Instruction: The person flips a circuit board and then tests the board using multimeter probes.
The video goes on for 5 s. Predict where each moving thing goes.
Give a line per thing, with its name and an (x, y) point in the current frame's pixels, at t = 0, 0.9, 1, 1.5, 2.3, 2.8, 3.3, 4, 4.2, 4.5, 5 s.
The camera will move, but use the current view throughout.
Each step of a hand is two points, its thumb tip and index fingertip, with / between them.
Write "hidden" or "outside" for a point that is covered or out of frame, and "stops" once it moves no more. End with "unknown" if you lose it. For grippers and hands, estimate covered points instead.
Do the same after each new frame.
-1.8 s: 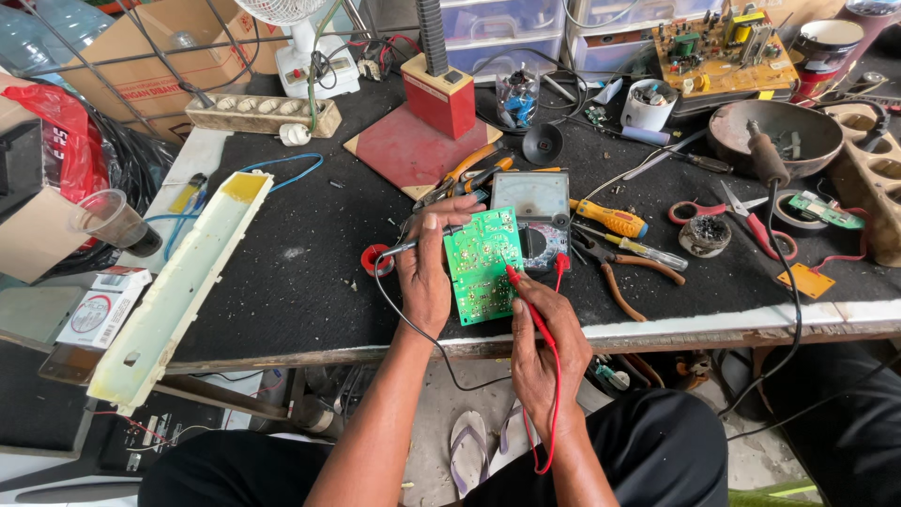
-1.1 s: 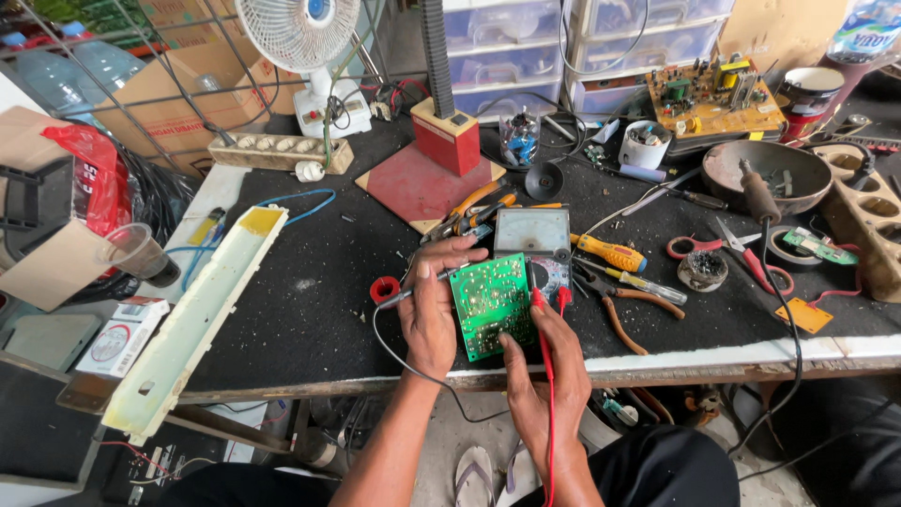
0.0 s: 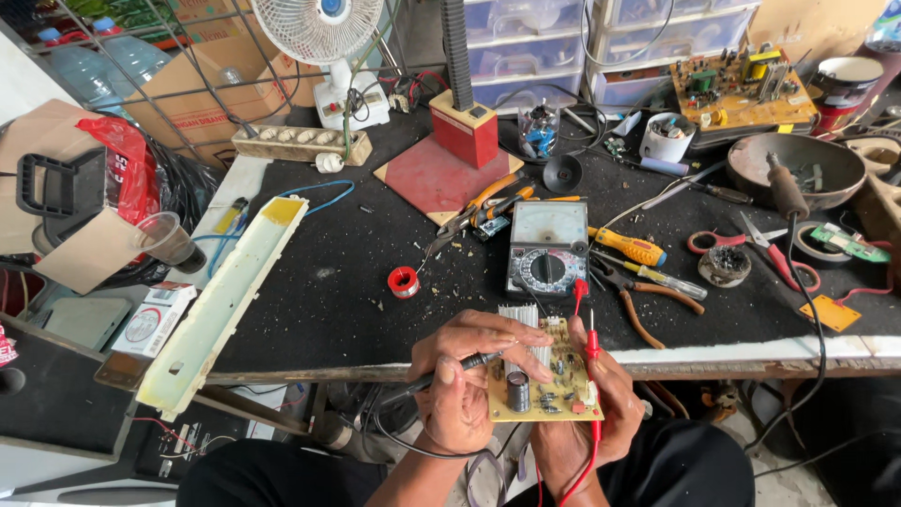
green circuit board: (543, 369) (546, 396) (547, 395) (527, 382) (516, 328) (514, 321) (505, 320) (506, 312) (505, 308) stops
red multimeter probe: (593, 366) (582, 429) (581, 429) (586, 377) (574, 358) (573, 342) (553, 368) (552, 351) (574, 343) (562, 343) (550, 345)
black multimeter probe: (456, 368) (457, 360) (457, 359) (459, 347) (448, 324) (448, 310) (437, 310) (463, 299) (467, 290) (480, 280) (472, 306)
left hand: (449, 363)/(504, 348) (439, 353)/(489, 351) (438, 349)/(490, 351) (436, 341)/(494, 328) (432, 325)/(469, 281) (447, 300)/(472, 272) (472, 291)/(474, 271) (492, 274)/(494, 257) (505, 270)/(508, 257) (515, 266)/(521, 252) (504, 285)/(511, 274)
right hand: (538, 388)/(595, 374) (563, 443)/(560, 440) (553, 451)/(555, 441) (549, 415)/(570, 387) (521, 342)/(554, 332) (529, 337)/(557, 323) (507, 348)/(548, 335) (508, 343)/(541, 330) (557, 330)/(562, 328) (550, 333)/(549, 328) (538, 330)/(538, 331)

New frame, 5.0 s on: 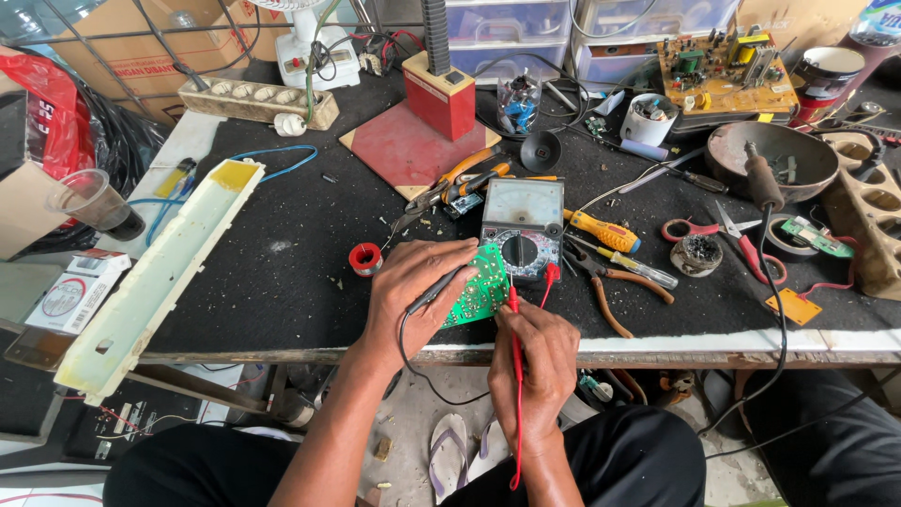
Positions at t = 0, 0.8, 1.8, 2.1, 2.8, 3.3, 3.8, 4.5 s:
green circuit board: (470, 286) (482, 299) (488, 309) stops
red multimeter probe: (515, 331) (533, 343) (543, 356) stops
black multimeter probe: (435, 289) (453, 311) (453, 325) stops
left hand: (470, 267)/(477, 255) (491, 293)/(482, 289) (497, 307)/(489, 312) stops
right hand: (504, 315)/(504, 317) (525, 333)/(526, 327) (538, 337)/(527, 327) stops

